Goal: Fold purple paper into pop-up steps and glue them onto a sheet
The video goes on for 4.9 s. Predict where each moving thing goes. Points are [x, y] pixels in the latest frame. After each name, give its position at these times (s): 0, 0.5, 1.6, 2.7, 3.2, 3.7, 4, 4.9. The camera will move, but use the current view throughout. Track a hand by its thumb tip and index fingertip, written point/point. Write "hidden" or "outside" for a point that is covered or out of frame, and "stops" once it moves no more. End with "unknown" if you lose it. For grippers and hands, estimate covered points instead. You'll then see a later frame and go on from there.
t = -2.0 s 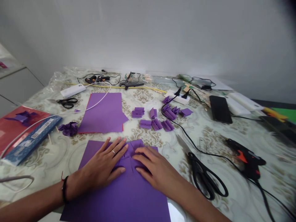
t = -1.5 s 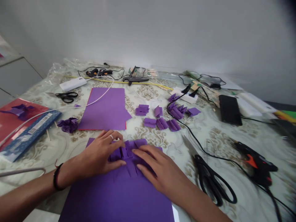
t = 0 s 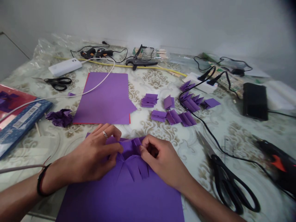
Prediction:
folded purple paper pop-up piece: [131, 159] [130, 159] [119, 161] [119, 163] [119, 161] [120, 160] [120, 160] [124, 158]
left hand: [115, 148]/[120, 155] [120, 146]/[126, 149] [108, 150]/[107, 151] [110, 155]/[111, 146] [109, 149]/[108, 140] [112, 148]/[116, 142] [116, 151]/[121, 153] [106, 145]/[110, 143]
right hand: [141, 147]/[144, 154] [136, 148]/[139, 158] [128, 158]/[122, 162] [122, 156]/[125, 163] [127, 151]/[131, 160] [123, 151]/[126, 152] [124, 153]/[122, 145] [141, 147]/[134, 137]

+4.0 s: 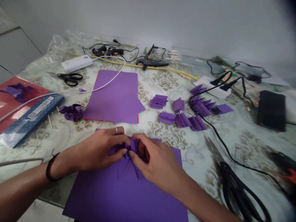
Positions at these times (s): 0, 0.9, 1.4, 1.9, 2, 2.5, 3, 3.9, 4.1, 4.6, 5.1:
folded purple paper pop-up piece: [128, 158] [133, 156] [134, 156] [134, 153] [134, 151] [134, 147] [133, 147] [134, 148] [134, 148] [132, 148] [132, 149]
left hand: [125, 148]/[129, 151] [116, 141]/[119, 140] [120, 140]/[120, 137] [119, 135]/[122, 134] [120, 132]/[122, 132] [120, 127]/[119, 126] [120, 128]/[119, 128] [128, 135]/[130, 131] [128, 136]/[131, 129] [127, 139]/[133, 138] [127, 140]/[134, 132]
right hand: [132, 151]/[130, 143] [150, 147]/[142, 136] [150, 146]/[144, 136] [150, 144]/[142, 135] [151, 143]/[144, 134] [150, 139]/[146, 131] [149, 139]/[146, 131] [140, 142]/[140, 135] [140, 140]/[139, 135] [139, 143]/[133, 136] [139, 145]/[131, 137]

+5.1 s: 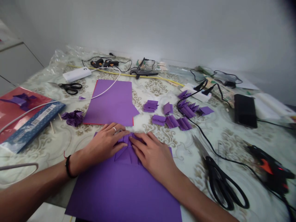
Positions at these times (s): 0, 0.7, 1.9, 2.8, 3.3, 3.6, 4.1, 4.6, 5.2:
folded purple paper pop-up piece: [129, 150] [141, 142] hidden [95, 102] stops
large purple paper sheet: [125, 182] [125, 182] [127, 176] [153, 141] [148, 140] [155, 133] hidden [234, 124] [230, 126]
left hand: [124, 142]/[131, 134] [129, 143]/[137, 132] unknown
right hand: [135, 145]/[128, 139] [156, 137]/[155, 124] [113, 202]/[108, 190] [179, 128]/[173, 128] [172, 139]/[166, 126] [183, 143]/[179, 116] unknown

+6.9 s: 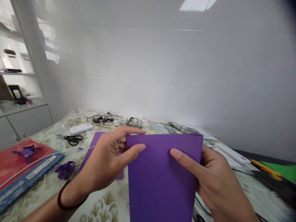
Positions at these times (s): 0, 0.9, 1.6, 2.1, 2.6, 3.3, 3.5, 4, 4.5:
large purple paper sheet: [163, 179] [159, 181] [158, 182] [159, 182] [158, 182] [159, 181] [159, 181] [159, 181] [158, 183]
left hand: [148, 145]/[147, 136] [154, 152]/[139, 168] [152, 150]/[138, 169] [152, 150]/[136, 168] [151, 151]/[135, 168] [151, 150]/[132, 168] [151, 150]/[130, 168] [151, 149]/[152, 152] [148, 150]/[155, 140]
right hand: [169, 145]/[168, 146] [164, 151]/[161, 149] [164, 152]/[162, 151] [165, 151]/[163, 151] [164, 154]/[162, 151] [165, 152]/[163, 151] [166, 152]/[163, 151] [164, 152]/[162, 149] [162, 149]/[161, 150]

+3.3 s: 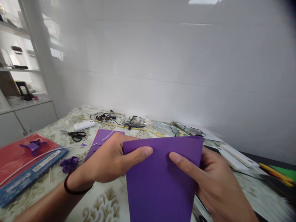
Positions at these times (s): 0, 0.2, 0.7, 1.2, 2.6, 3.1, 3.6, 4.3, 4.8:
large purple paper sheet: [161, 180] [161, 180] [161, 180] [160, 182] [150, 181] [152, 182] [149, 181] [133, 192] [131, 180]
left hand: [154, 148]/[134, 166] [154, 148]/[132, 166] [154, 148]/[155, 151] [151, 148]/[158, 139] [143, 146]/[156, 140] [141, 147]/[155, 141] [141, 144]/[154, 138] [141, 157]/[158, 155] [141, 148]/[129, 157]
right hand: [168, 151]/[166, 150] [169, 152]/[166, 150] [168, 151]/[165, 148] [166, 148]/[164, 149] [181, 140]/[172, 149] [184, 139]/[174, 139] [180, 140]/[173, 146] [152, 159]/[149, 167] [156, 152]/[151, 153]

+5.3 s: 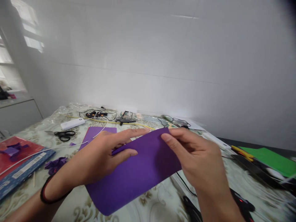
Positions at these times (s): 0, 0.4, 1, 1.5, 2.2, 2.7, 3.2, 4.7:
large purple paper sheet: [134, 170] [149, 155] [148, 151] [142, 155] [139, 162] [140, 161] [139, 161] [131, 165]
left hand: [133, 150]/[150, 132] [123, 146]/[143, 133] [118, 139]/[134, 125] [122, 141]/[137, 130] [130, 145]/[148, 130] [129, 146]/[147, 132] [127, 144]/[143, 133] [123, 124]/[123, 110]
right hand: [160, 133]/[159, 139] [183, 125]/[186, 127] [185, 125]/[186, 126] [173, 129]/[174, 130] [161, 132]/[159, 135] [161, 131]/[158, 134] [164, 130]/[162, 133] [156, 132]/[154, 139]

